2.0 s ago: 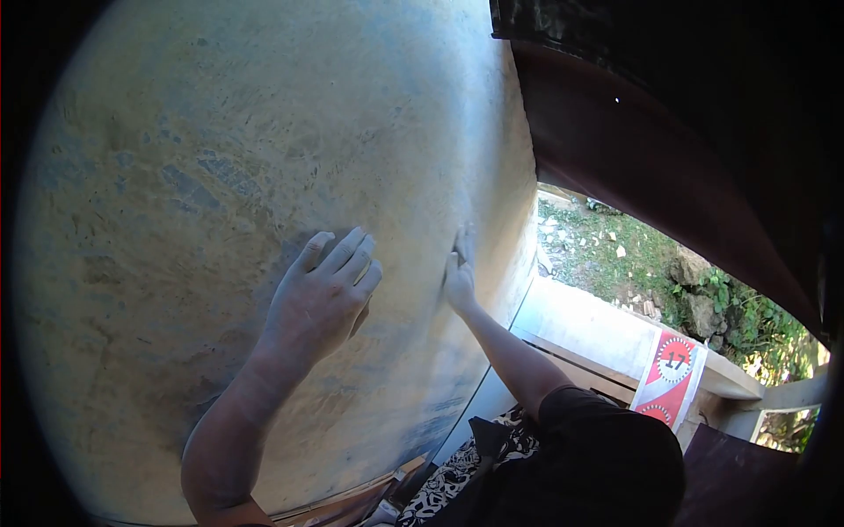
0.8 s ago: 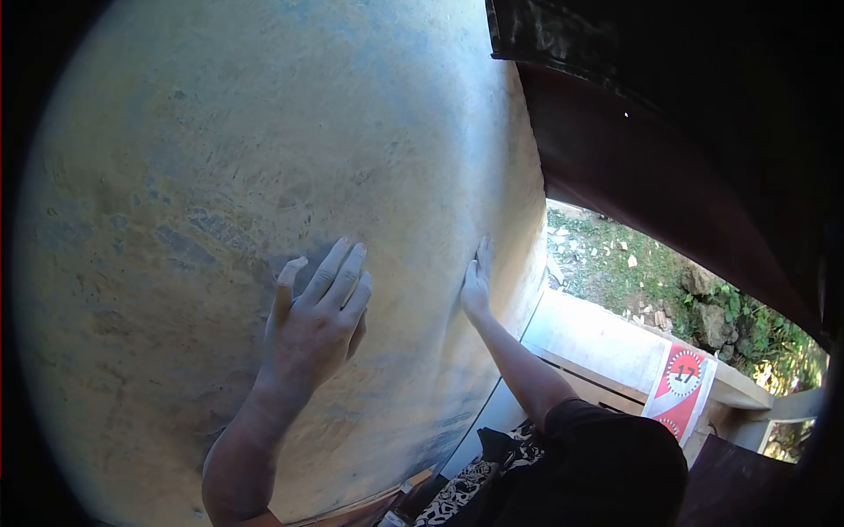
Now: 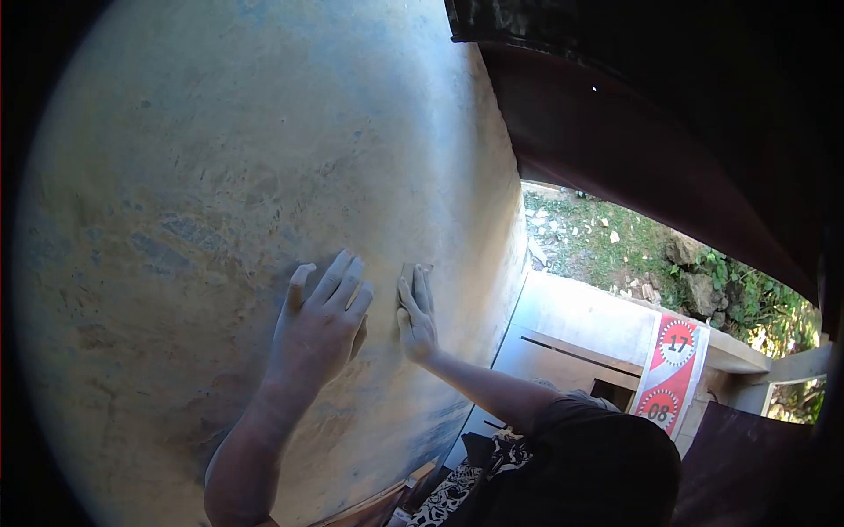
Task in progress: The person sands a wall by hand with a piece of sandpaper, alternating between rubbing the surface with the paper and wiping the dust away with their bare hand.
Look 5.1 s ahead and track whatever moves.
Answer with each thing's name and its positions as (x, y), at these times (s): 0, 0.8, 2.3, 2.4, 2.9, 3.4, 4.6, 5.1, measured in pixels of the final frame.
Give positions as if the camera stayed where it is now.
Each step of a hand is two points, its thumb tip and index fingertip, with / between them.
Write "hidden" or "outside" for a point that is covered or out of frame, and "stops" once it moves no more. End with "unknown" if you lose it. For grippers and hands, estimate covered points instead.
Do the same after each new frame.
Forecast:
folded piece of sandpaper: (415, 282) (444, 282) (428, 246) (461, 233) (453, 214) (450, 232) (455, 217) (440, 220)
left hand: (357, 318)/(362, 290) (363, 320)/(367, 293) (370, 304)/(375, 277) (369, 293)/(376, 266) (374, 215)/(384, 190) (375, 222)/(381, 198) (384, 235)/(388, 211) (381, 232)/(384, 207)
right hand: (404, 306)/(405, 276) (442, 288)/(444, 270) (411, 265)/(422, 230) (449, 231)/(464, 211) (439, 230)/(443, 200) (445, 244)/(442, 221) (446, 224)/(450, 202) (427, 242)/(421, 216)

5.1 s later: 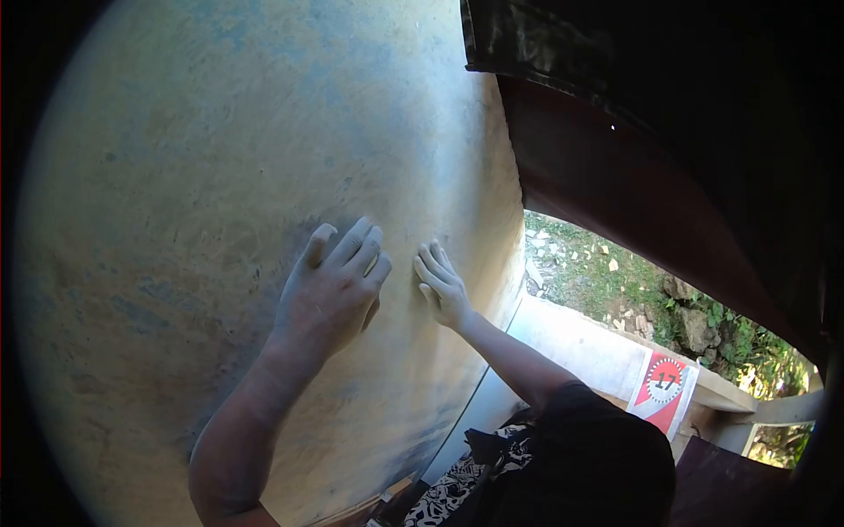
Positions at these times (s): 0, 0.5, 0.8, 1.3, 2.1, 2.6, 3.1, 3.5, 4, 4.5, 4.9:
folded piece of sandpaper: (434, 262) (430, 264) (449, 261) (468, 237) (462, 203) (467, 207) (464, 199) (484, 228) (487, 225) (474, 218) (458, 196)
right hand: (418, 283)/(414, 257) (422, 281)/(417, 255) (436, 276)/(431, 254) (458, 242)/(461, 221) (448, 207)/(462, 178) (458, 215)/(466, 189) (457, 200)/(464, 175) (473, 225)/(478, 207) (474, 226)/(482, 205) (461, 226)/(468, 199) (444, 218)/(445, 183)

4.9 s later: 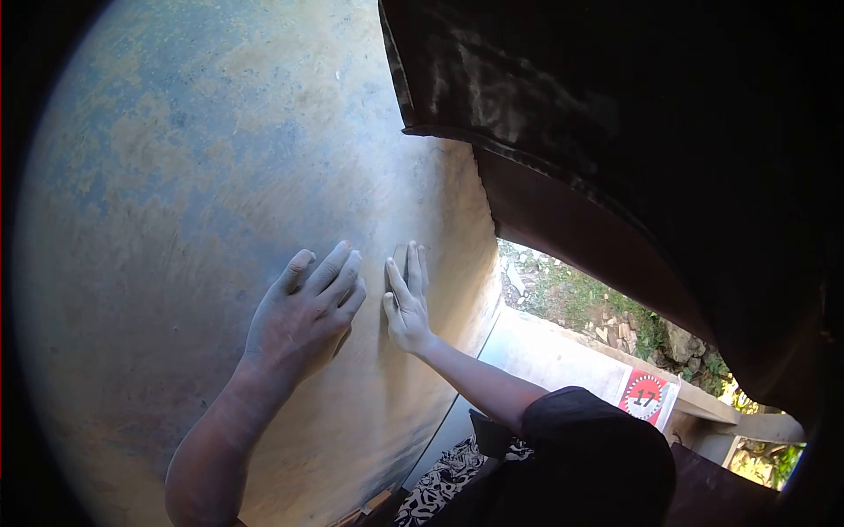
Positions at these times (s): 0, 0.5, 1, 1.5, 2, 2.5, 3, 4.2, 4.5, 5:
folded piece of sandpaper: (409, 266) (429, 251) (428, 243) (404, 264) (407, 261) (401, 248) (447, 210) (372, 266) (451, 200) (445, 195)
right hand: (394, 289)/(393, 254) (422, 261)/(429, 227) (426, 252)/(428, 220) (394, 275)/(401, 240) (408, 272)/(416, 239) (405, 266)/(409, 235) (428, 216)/(437, 184) (359, 282)/(362, 234) (428, 192)/(443, 163) (420, 201)/(434, 166)

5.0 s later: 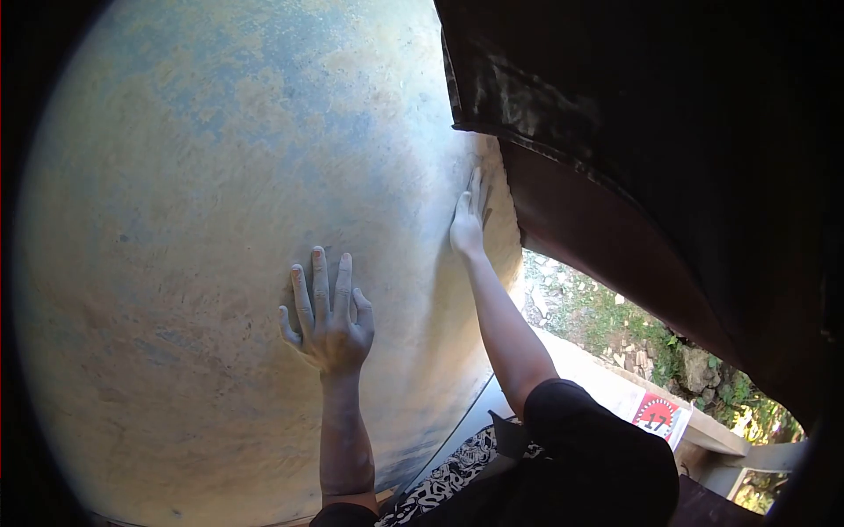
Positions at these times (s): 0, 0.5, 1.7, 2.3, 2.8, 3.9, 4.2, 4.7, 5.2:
folded piece of sandpaper: (477, 192) (458, 200) (472, 204) (419, 221) (423, 225) (419, 228) (450, 227) (462, 184) (472, 157)
left hand: (349, 291)/(344, 259) (350, 291)/(342, 263) (353, 295)/(347, 277) (363, 301)/(362, 286) (363, 300)/(364, 289) (369, 300)/(373, 297) (377, 306)/(381, 305) (375, 303)/(381, 300) (380, 300)/(377, 279)
right hand: (456, 196)/(469, 169) (442, 205)/(456, 173) (461, 201)/(470, 182) (417, 226)/(418, 197) (423, 235)/(424, 208) (406, 252)/(402, 221) (440, 232)/(445, 205) (453, 181)/(468, 155) (461, 151)/(478, 129)

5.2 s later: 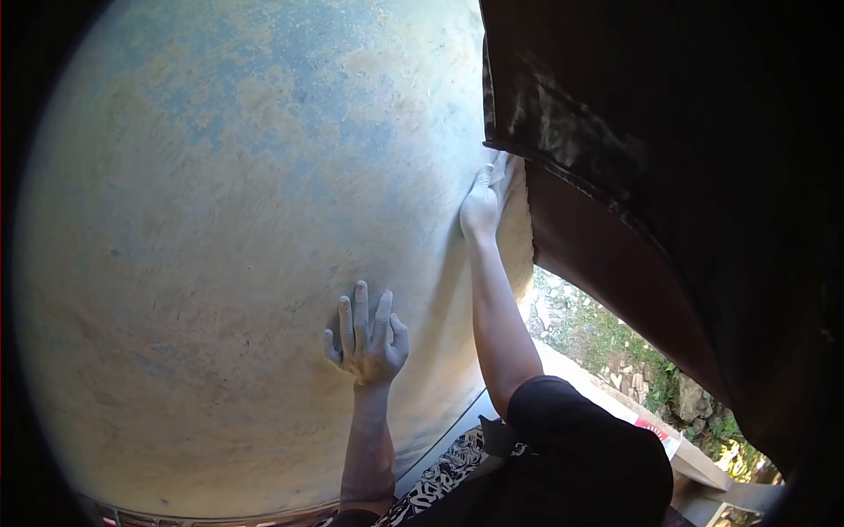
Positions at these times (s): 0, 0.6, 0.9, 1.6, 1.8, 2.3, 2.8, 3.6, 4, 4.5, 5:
folded piece of sandpaper: (496, 174) (482, 202) (488, 220) (373, 251) (416, 215) (426, 208) (379, 233) (445, 229) (440, 195) (454, 197) (368, 226)
left hand: (385, 318)/(384, 297) (391, 321)/(395, 298) (381, 336)/(381, 313) (320, 339)/(306, 313) (318, 344)/(307, 318) (322, 343)/(314, 321) (328, 339)/(317, 310) (314, 345)/(280, 315) (319, 345)/(292, 316) stops
right hand: (486, 168)/(505, 145) (464, 205)/(487, 177) (462, 222)/(481, 192) (358, 277)/(351, 232) (409, 233)/(404, 195) (416, 220)/(417, 186) (367, 253)/(357, 215) (417, 240)/(421, 207) (414, 206)/(418, 176) (443, 207)/(443, 179) (340, 248)/(342, 195)

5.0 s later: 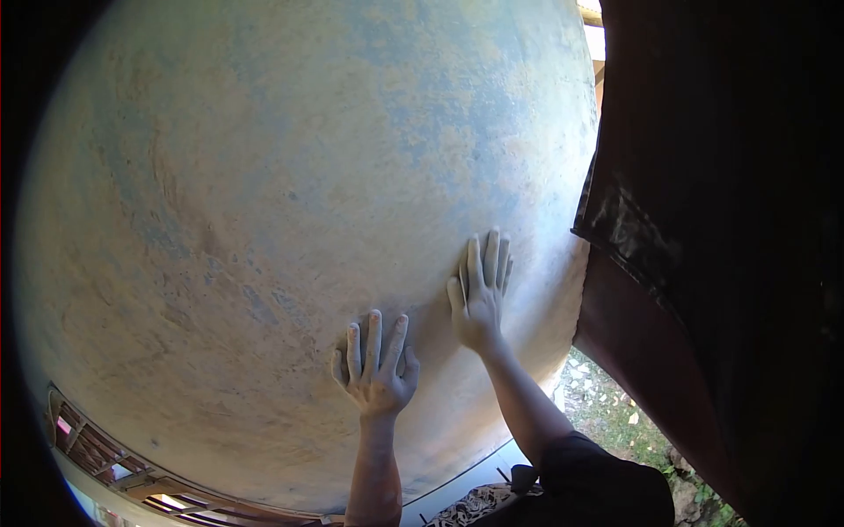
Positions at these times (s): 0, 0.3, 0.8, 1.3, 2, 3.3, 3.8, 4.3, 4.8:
folded piece of sandpaper: (483, 266) (446, 289) (426, 276) (418, 286) (490, 215) (462, 267) (447, 254) (443, 263) (450, 246)
left hand: (404, 349)/(400, 320) (346, 346)/(328, 309) (292, 300)/(299, 250) (316, 304)/(329, 261) (324, 304)/(343, 268) (348, 308)/(362, 282) (335, 286)/(349, 253) (325, 272)/(343, 232) (330, 290)/(340, 248)
right hand: (454, 276)/(471, 237) (426, 303)/(432, 262) (399, 292)/(407, 245) (386, 302)/(399, 255) (460, 221)/(482, 180) (439, 280)/(446, 248) (429, 274)/(428, 243) (419, 280)/(420, 249) (436, 252)/(439, 221)

